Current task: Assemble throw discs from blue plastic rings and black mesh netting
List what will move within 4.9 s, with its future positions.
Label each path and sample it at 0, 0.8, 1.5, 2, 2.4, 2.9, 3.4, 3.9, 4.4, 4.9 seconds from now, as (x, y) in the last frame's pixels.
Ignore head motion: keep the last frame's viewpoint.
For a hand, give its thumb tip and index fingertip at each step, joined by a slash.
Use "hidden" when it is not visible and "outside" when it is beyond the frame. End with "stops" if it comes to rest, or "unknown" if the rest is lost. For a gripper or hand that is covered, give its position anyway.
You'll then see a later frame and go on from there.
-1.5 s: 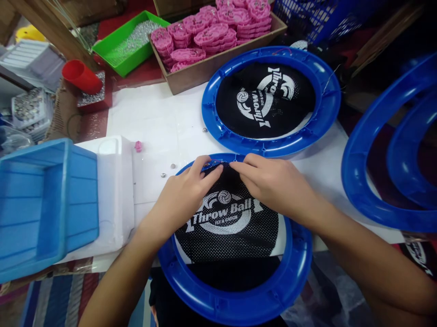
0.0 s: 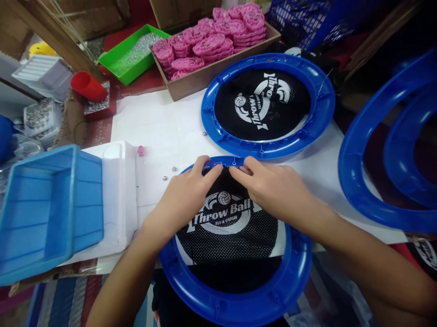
blue plastic ring: (235, 242) (225, 233) (197, 221) (194, 234) (195, 231) (196, 225) stops
black mesh netting with Throw Ball logo: (227, 218) (223, 213) (197, 205) (192, 228) (194, 226) (195, 222) stops
left hand: (196, 184)/(218, 167) (220, 252)/(226, 243) (213, 239)/(212, 225) (186, 275)/(197, 274) (188, 275)/(196, 282) (186, 270)/(196, 277) (185, 270)/(196, 276) (186, 270)/(196, 275) (186, 271)/(195, 277) (184, 279)/(198, 279)
right hand: (251, 173)/(235, 173) (248, 259)/(236, 246) (227, 226)/(218, 224) (218, 265)/(202, 269) (219, 272)/(203, 279) (217, 269)/(196, 279) (217, 267)/(195, 277) (220, 264)/(194, 279) (220, 265)/(197, 276) (220, 266)/(198, 275)

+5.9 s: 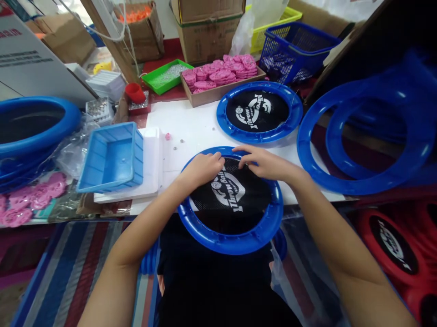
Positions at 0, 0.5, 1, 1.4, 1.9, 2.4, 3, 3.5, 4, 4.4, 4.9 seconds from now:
blue plastic ring: (230, 200) (228, 199) (227, 198) (228, 198) (228, 199) (229, 200) (228, 200) (229, 201) (227, 188) (226, 188) (218, 181)
black mesh netting with Throw Ball logo: (230, 188) (227, 185) (226, 183) (226, 183) (225, 184) (227, 184) (226, 184) (226, 185) (227, 180) (225, 176) (217, 174)
left hand: (217, 164)/(217, 165) (220, 158)/(221, 157) (218, 153)/(219, 153) (215, 151)/(218, 152) (214, 154)/(220, 155) (213, 153)/(222, 154) (212, 152)/(220, 153) (214, 154)/(222, 156) (217, 164)/(223, 164) (227, 202)/(229, 200) (223, 194)/(228, 185)
right hand: (249, 164)/(239, 170) (228, 160)/(226, 160) (225, 150)/(225, 153) (228, 151)/(221, 153) (228, 153)/(219, 156) (229, 152)/(221, 159) (230, 151)/(219, 156) (230, 154)/(220, 159) (240, 150)/(230, 152) (239, 199)/(235, 199) (230, 193)/(227, 192)

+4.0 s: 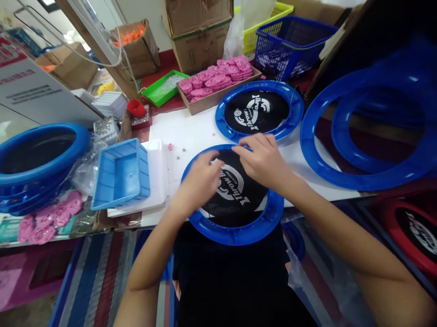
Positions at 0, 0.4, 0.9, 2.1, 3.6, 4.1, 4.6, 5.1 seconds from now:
blue plastic ring: (232, 194) (231, 194) (222, 188) (222, 184) (231, 206) (233, 214) stops
black mesh netting with Throw Ball logo: (231, 186) (229, 182) (220, 181) (221, 181) (228, 201) (231, 209) (230, 205) (231, 204)
left hand: (219, 171)/(225, 170) (234, 207)/(235, 205) (228, 200)/(233, 191) (226, 222)/(229, 224) (207, 178)/(205, 173) (204, 181)/(205, 180) (196, 173)/(201, 175) (196, 175)/(199, 176)
right hand: (241, 155)/(232, 158) (245, 204)/(241, 204) (235, 199)/(232, 198) (238, 218)/(232, 224) (222, 173)/(222, 176) (221, 174)/(222, 175) (223, 163)/(221, 166) (225, 162)/(221, 164)

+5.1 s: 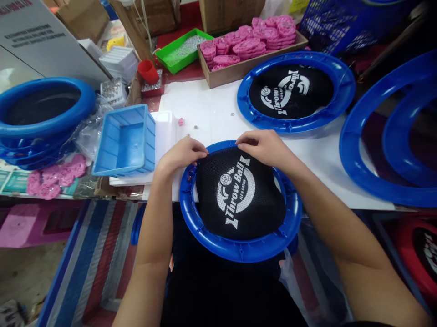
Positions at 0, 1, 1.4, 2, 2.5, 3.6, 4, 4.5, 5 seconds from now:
left hand: (204, 156)/(208, 158) (212, 153)/(215, 157) (216, 154)/(216, 156) (213, 148)/(214, 152) (214, 149)/(215, 152) (214, 149)/(215, 152) (216, 152)/(216, 156) (192, 184)/(190, 194) (193, 175)/(197, 173)
right hand: (240, 146)/(235, 148) (239, 146)/(234, 147) (235, 147)/(228, 150) (229, 144)/(227, 148) (229, 145)/(229, 149) (228, 147)/(226, 147) (244, 159)/(249, 150) (253, 160)/(249, 153) (243, 160)/(239, 160)

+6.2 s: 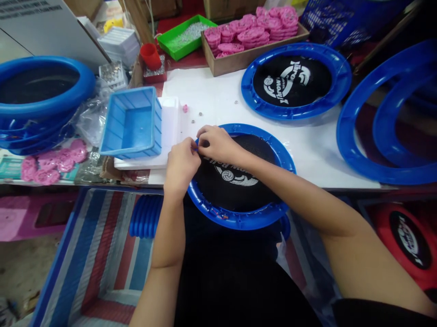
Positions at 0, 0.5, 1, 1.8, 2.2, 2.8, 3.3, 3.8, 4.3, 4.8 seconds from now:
blue plastic ring: (241, 177) (240, 176) (240, 178) (245, 186) stops
left hand: (193, 152)/(198, 150) (193, 153)/(199, 154) (217, 149)/(217, 146) (211, 147)/(211, 148) (211, 145)/(214, 143) (208, 145)/(216, 149) (220, 139)/(221, 144) (222, 141)/(225, 140) (218, 138)/(223, 141) (218, 140)/(224, 144)
right hand: (199, 147)/(200, 151) (201, 147)/(198, 150) (251, 146)/(243, 141) (256, 138)/(256, 141) (255, 135)/(251, 139) (253, 137)/(253, 139) (253, 136)/(247, 138) (240, 136)/(236, 137) (243, 132)/(235, 137) (246, 136)/(239, 140)

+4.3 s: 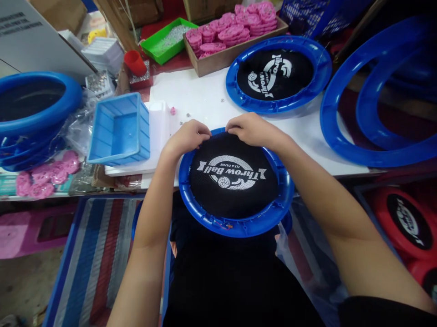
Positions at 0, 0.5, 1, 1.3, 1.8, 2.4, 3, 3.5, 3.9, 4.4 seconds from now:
left hand: (206, 139)/(211, 141) (206, 140)/(212, 144) (216, 137)/(217, 141) (218, 137)/(224, 142) (219, 140)/(222, 145) (198, 145)/(201, 143) (214, 146)/(216, 145) (222, 156)/(218, 146) (214, 140)/(217, 143) (214, 139)/(217, 141)
right hand: (229, 131)/(223, 136) (233, 134)/(228, 139) (231, 134)/(227, 135) (231, 135)/(226, 137) (236, 135)/(230, 140) (276, 189)/(279, 169) (278, 147)/(269, 143) (251, 140)/(246, 142) (257, 139)/(257, 143) (260, 134)/(259, 140)

